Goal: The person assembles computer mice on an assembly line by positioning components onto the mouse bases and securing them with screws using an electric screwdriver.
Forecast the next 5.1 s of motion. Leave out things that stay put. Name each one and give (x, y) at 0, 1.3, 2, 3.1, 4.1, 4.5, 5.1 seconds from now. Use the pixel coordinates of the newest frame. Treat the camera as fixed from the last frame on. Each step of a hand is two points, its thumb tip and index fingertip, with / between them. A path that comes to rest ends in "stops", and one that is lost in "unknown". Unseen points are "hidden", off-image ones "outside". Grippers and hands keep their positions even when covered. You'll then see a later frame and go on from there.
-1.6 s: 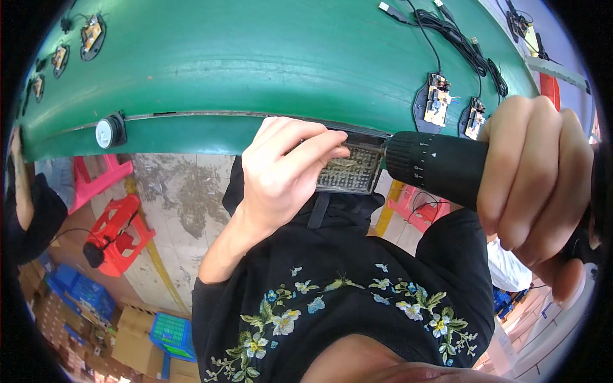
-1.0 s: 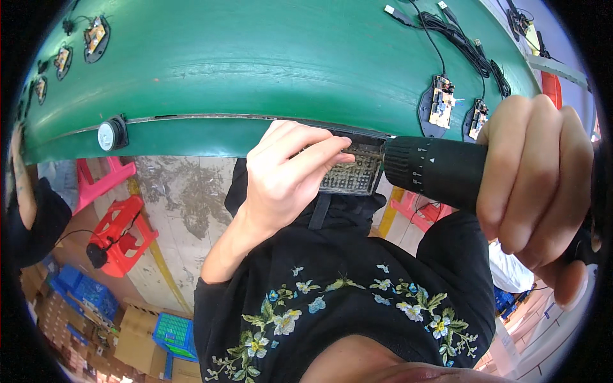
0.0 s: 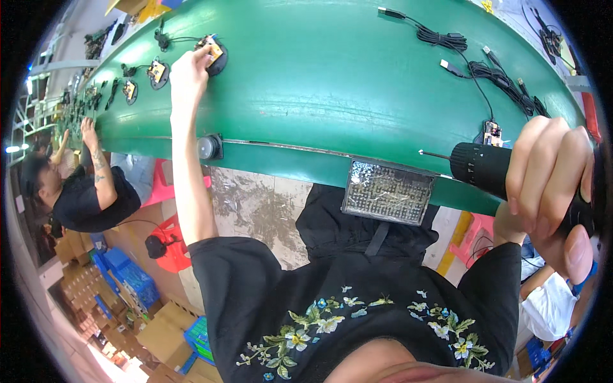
black electric screwdriver: (503, 172) (488, 79) (493, 174) (496, 99) (503, 171) (490, 167) (505, 176)
wired mouse base with circuit board: (213, 55) (409, 124) (431, 127) stops
wired mouse base with circuit board: (158, 74) (158, 74) (158, 74) (158, 74) (158, 74) (158, 74) (233, 69)
left hand: (208, 56)/(209, 46) (393, 150)/(400, 135) (404, 160)/(415, 141) (389, 160)/(398, 144) (408, 157)/(417, 141) (406, 167)/(415, 155) (215, 49)/(190, 39)
right hand: (553, 241)/(566, 196) (478, 51)/(474, 33) (551, 277)/(552, 242) (539, 100)/(511, 44) (565, 271)/(578, 234) (549, 264)/(584, 185) (546, 267)/(583, 200)

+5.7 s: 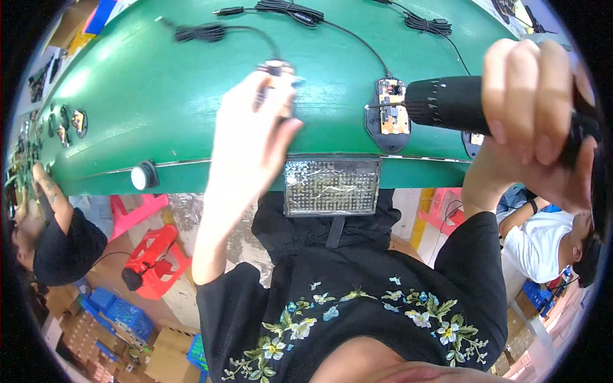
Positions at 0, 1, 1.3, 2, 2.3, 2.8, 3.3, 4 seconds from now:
black electric screwdriver: (484, 105) (438, 37) (461, 62) (479, 123) (454, 167) (434, 180) (427, 196) (474, 58)
wired mouse base with circuit board: (276, 86) (327, 112) (333, 112) (341, 117) stops
left hand: (293, 124)/(292, 86) (311, 183)/(305, 168) (312, 182)/(305, 168) (315, 181)/(311, 172) (315, 159)/(318, 151) (327, 161)/(323, 151) (331, 167)/(335, 155) (301, 199)/(295, 185)
right hand: (565, 184)/(575, 102) (402, 12)/outside (490, 60)/(480, 14) (557, 216)/(592, 151) unknown

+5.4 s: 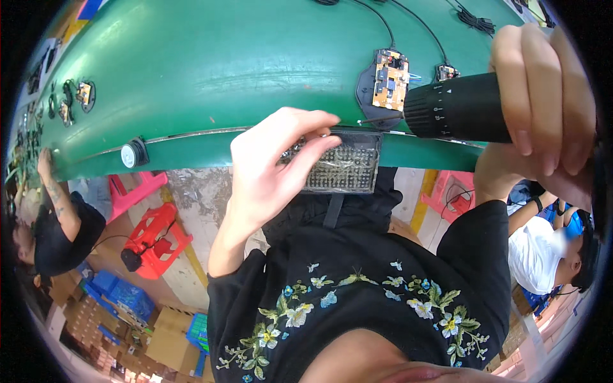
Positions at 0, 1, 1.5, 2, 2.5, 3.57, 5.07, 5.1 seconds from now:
black electric screwdriver: (488, 107) (481, 115) (500, 106) (520, 67) (513, 55) (470, 108) (535, 64) (534, 66)
wired mouse base with circuit board: (85, 95) (85, 95) (85, 95) (85, 95) (85, 95) (85, 95) (134, 66) (143, 62)
left hand: (328, 139)/(329, 123) (358, 128)/(355, 114) (331, 121)/(346, 99) (313, 123)/(315, 107) (321, 124)/(324, 105) (330, 148)/(317, 113) (128, 61)/(125, 68) (139, 56)/(134, 61)
right hand: (572, 140)/(585, 143) (564, 194)/(587, 167) unknown

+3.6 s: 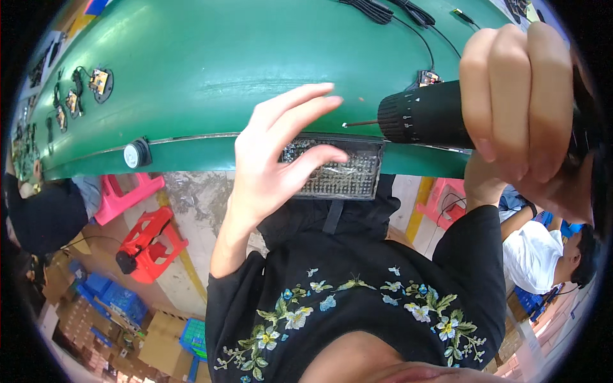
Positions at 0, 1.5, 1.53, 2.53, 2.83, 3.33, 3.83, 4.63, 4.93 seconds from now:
black electric screwdriver: (465, 115) (525, 72) (525, 74) (442, 15) (430, 12) (467, 95) (459, 111) (435, 121) (439, 118)
wired mouse base with circuit board: (101, 83) (138, 68) (148, 63) (333, 85) (338, 86) (345, 85) (352, 89) (389, 93) (389, 93)
left hand: (333, 154)/(321, 120) (133, 63)/(129, 70) (144, 58)/(139, 64) (322, 114)/(309, 105) (339, 115)/(334, 104) (345, 117)/(342, 105) (344, 123)/(341, 110) (336, 138)/(338, 118) (335, 135)/(336, 120)

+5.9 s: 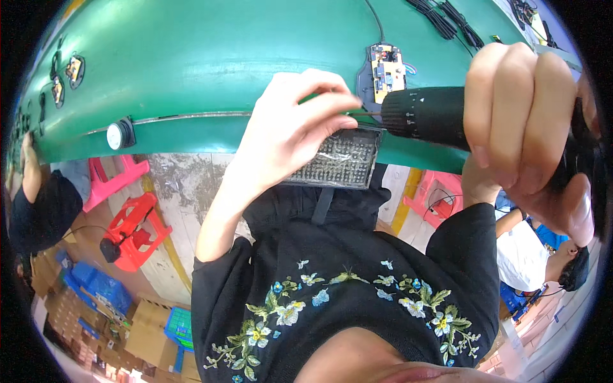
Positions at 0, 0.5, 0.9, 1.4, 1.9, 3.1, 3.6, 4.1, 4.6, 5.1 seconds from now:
black electric screwdriver: (465, 118) (500, 65) (500, 52) (490, 40) (524, 113) (492, 118) (522, 75) (529, 77) (504, 20) outside
wired mouse base with circuit board: (75, 71) (75, 71) (75, 71) (75, 71) (75, 71) (75, 71) (95, 59) (144, 29) (337, 55) (343, 58)
wired mouse base with circuit board: (58, 91) (58, 91) (58, 91) (58, 91) (58, 91) (58, 91) (88, 55) (117, 29) (281, 17) (269, 44)
left hand: (344, 127)/(348, 104) (294, 175)/(286, 163) (287, 162)/(278, 153) (311, 144)/(314, 136) (360, 121)/(367, 110) (372, 130)/(374, 115) (103, 46)/(70, 54) (159, 38)/(137, 11) (331, 83)/(317, 6) (326, 113)/(333, 81)

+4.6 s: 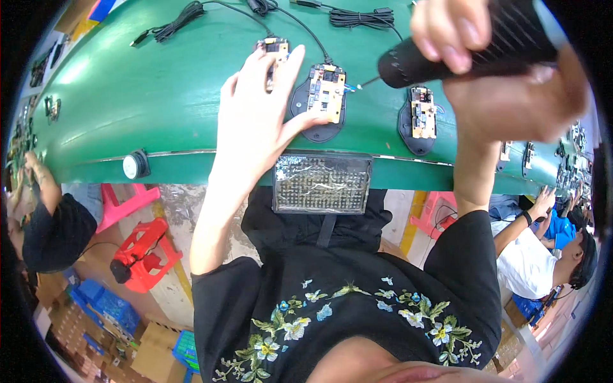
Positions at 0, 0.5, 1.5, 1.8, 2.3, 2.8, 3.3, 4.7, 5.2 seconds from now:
black electric screwdriver: (465, 48) (428, 32) (477, 95) (470, 141) (457, 154) (452, 151) (444, 158) (454, 51) (490, 72)
wired mouse base with circuit board: (322, 100) (330, 100) (340, 102) stops
wired mouse base with circuit board: (271, 67) (262, 92) (277, 99) stops
left hand: (323, 121)/(304, 50) (320, 150)/(323, 120) (296, 174)/(295, 166) (311, 171)/(312, 166) (346, 163)/(346, 152) (345, 161)/(345, 150) (345, 164)/(346, 152) (329, 161)/(323, 148) (350, 154)/(343, 140)

